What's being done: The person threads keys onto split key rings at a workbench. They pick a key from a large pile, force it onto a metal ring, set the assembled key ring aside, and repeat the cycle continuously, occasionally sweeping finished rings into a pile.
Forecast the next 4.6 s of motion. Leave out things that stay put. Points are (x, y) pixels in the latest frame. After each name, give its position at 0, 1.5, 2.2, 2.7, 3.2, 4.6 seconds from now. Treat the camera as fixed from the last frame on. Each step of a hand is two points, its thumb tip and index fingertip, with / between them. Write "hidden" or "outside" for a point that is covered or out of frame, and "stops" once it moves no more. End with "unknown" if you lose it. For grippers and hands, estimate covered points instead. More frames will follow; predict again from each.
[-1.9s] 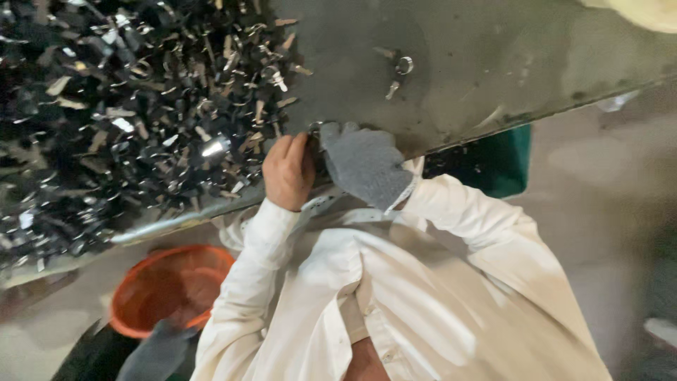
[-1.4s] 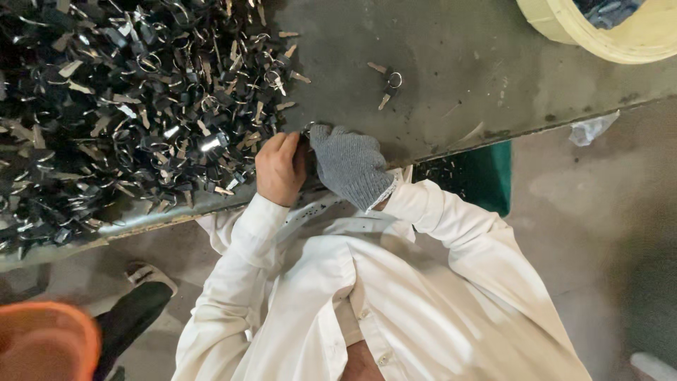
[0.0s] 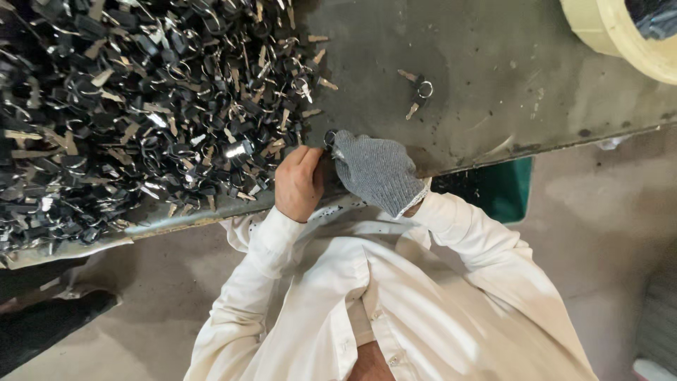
small blade tool with wrapped handle: hidden hidden hidden (356, 154) (341, 147) (348, 152)
left hand: (315, 167)/(321, 152) (315, 160)/(316, 140) (318, 167)/(323, 133) (328, 155)/(324, 132) (322, 163)/(326, 147) (321, 152)/(319, 139)
right hand: (339, 159)/(346, 146) (336, 174)/(345, 155) (335, 168)/(340, 140) (348, 162)/(361, 149) (344, 152)/(352, 142) (344, 157)/(358, 144)

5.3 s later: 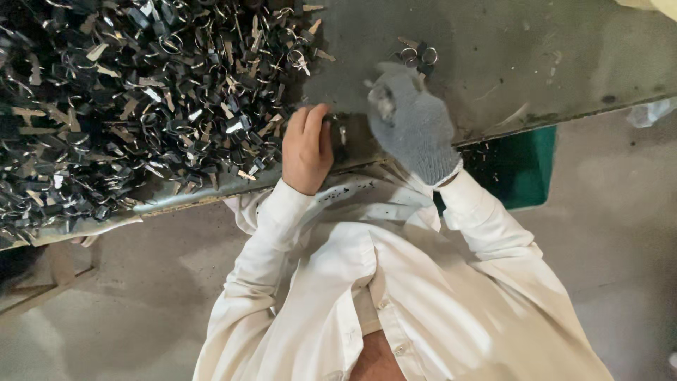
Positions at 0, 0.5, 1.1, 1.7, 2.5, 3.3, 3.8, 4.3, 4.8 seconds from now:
small blade tool with wrapped handle: (381, 98) (347, 123) (343, 135) (338, 131) (350, 124) (342, 126) (342, 131) (356, 121) (393, 98)
pair of black-headed keys on ring: (334, 127) (338, 108) (327, 110) (325, 118) (318, 113) (336, 113) (331, 111) (331, 111) (358, 97)
left hand: (326, 128)/(327, 109) (324, 133)/(320, 117) (320, 136)/(315, 114) (322, 132)/(321, 108) (318, 138)/(317, 109) (320, 138)/(322, 124) (317, 132)/(316, 120) (322, 134)/(319, 120) (312, 129)/(301, 109)
right hand: (371, 113)/(383, 83) (343, 135)/(354, 117) (339, 143)/(351, 123) (334, 147)/(346, 126) (337, 139)/(351, 115) (342, 137)/(350, 115) (345, 134)/(356, 120) (351, 132)/(367, 112) (378, 116)/(395, 86)

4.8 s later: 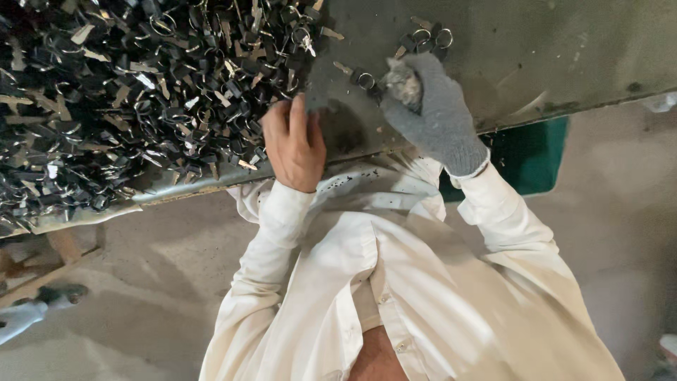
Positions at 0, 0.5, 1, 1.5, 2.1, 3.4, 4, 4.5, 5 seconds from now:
small blade tool with wrapped handle: (402, 84) (393, 110) (381, 113) (374, 112) (376, 107) (372, 101) (366, 108) (359, 105) (368, 111)
pair of black-headed keys on ring: (365, 81) (372, 73) (366, 79) (366, 81) (362, 92) (438, 20) stops
pair of black-headed keys on ring: hidden hidden hidden hidden hidden (352, 115) (346, 89) stops
left hand: (316, 116)/(304, 95) (355, 110)/(361, 84) (355, 107)/(355, 81) (354, 111)/(351, 82) (345, 116)/(346, 97) (348, 112)/(349, 97) (343, 115)/(340, 102) stops
right hand: (385, 102)/(404, 71) (385, 124)/(400, 96) (377, 130)/(388, 102) (372, 126)/(384, 104) (368, 120)/(383, 106) (363, 125)/(370, 80) (361, 123)/(375, 109) (373, 120)/(383, 103) (363, 122)/(381, 108)

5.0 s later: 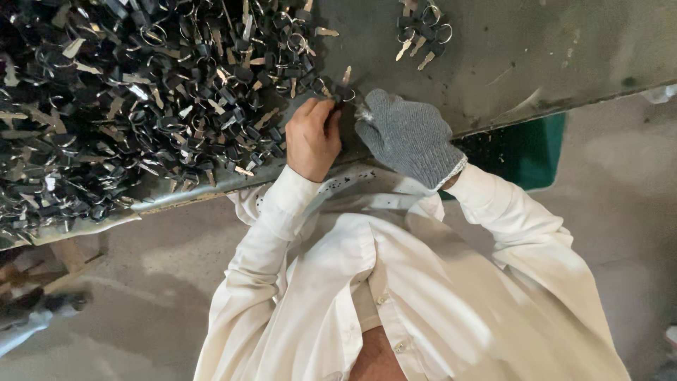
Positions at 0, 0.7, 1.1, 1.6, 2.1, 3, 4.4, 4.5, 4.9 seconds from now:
small blade tool with wrapped handle: (363, 113) (362, 108) (348, 104) (350, 115) (353, 125) (381, 88) (369, 115) (368, 118) (355, 110)
left hand: (335, 115)/(335, 105) (332, 122)/(332, 106) (329, 128)/(334, 109) (332, 119)/(334, 95) (335, 115)/(328, 91) (339, 120)/(340, 101) (341, 115)/(342, 92) (342, 115)/(338, 100) (330, 124)/(335, 107)
right hand: (358, 125)/(376, 110) (356, 121)/(372, 104) (353, 113)/(362, 101) (352, 127)/(362, 111) (350, 140)/(363, 117) (372, 106)/(386, 80) (362, 132)/(371, 110) (364, 127)/(376, 110) (357, 117)/(367, 106)

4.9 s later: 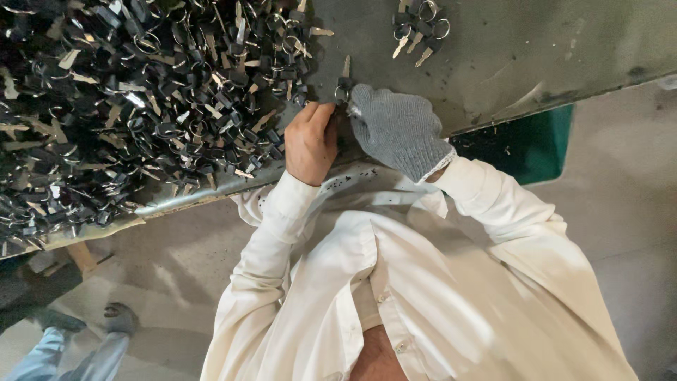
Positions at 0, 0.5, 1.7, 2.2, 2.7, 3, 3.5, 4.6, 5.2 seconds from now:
small blade tool with wrapped handle: (353, 109) (380, 79) (349, 112) (345, 114) (355, 112) (344, 108) (352, 115) (375, 89) (348, 117)
pair of black-headed keys on ring: (343, 91) (400, 57) stops
pair of black-headed keys on ring: hidden (313, 108) (336, 92) (337, 93) (334, 95) (334, 93) (323, 98) (346, 104) (339, 104)
left hand: (329, 123)/(333, 107) (325, 113)/(316, 98) (325, 121)/(323, 105) (324, 122)/(324, 111) (326, 122)/(325, 108) (327, 126)/(328, 112) (331, 113)/(325, 87) (338, 120)/(335, 111) (327, 131)/(329, 114)
right hand: (355, 116)/(365, 104) (363, 100)/(380, 70) (346, 125)/(360, 108) (348, 126)/(357, 107) (353, 127)/(368, 109) (352, 116)/(359, 101) (350, 127)/(361, 104) (366, 107)/(382, 83) (353, 127)/(363, 111)

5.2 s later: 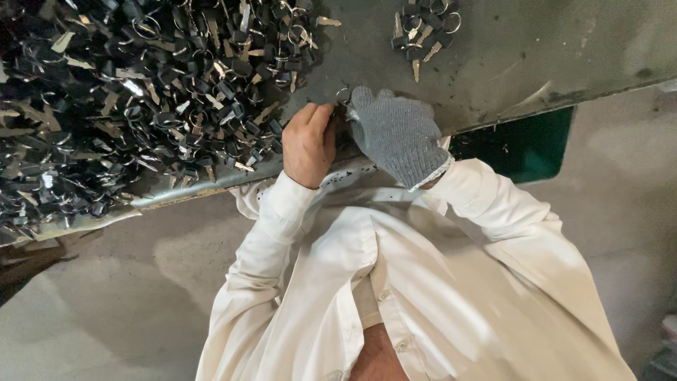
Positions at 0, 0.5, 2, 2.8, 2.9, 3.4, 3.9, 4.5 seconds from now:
pair of black-headed keys on ring: (343, 97) (338, 104) (386, 33) stops
left hand: (329, 125)/(333, 108) (336, 118)/(331, 92) (324, 125)/(327, 107) (328, 120)/(326, 98) (328, 120)/(327, 101) (330, 120)/(328, 105) (326, 115)/(324, 90) (333, 110)/(330, 84)
right hand: (356, 122)/(368, 106) (349, 130)/(359, 103) (345, 116)/(357, 90) (344, 132)/(357, 112) (344, 132)/(353, 111) (347, 119)/(364, 100) (348, 113)/(363, 95) (348, 124)/(364, 108)

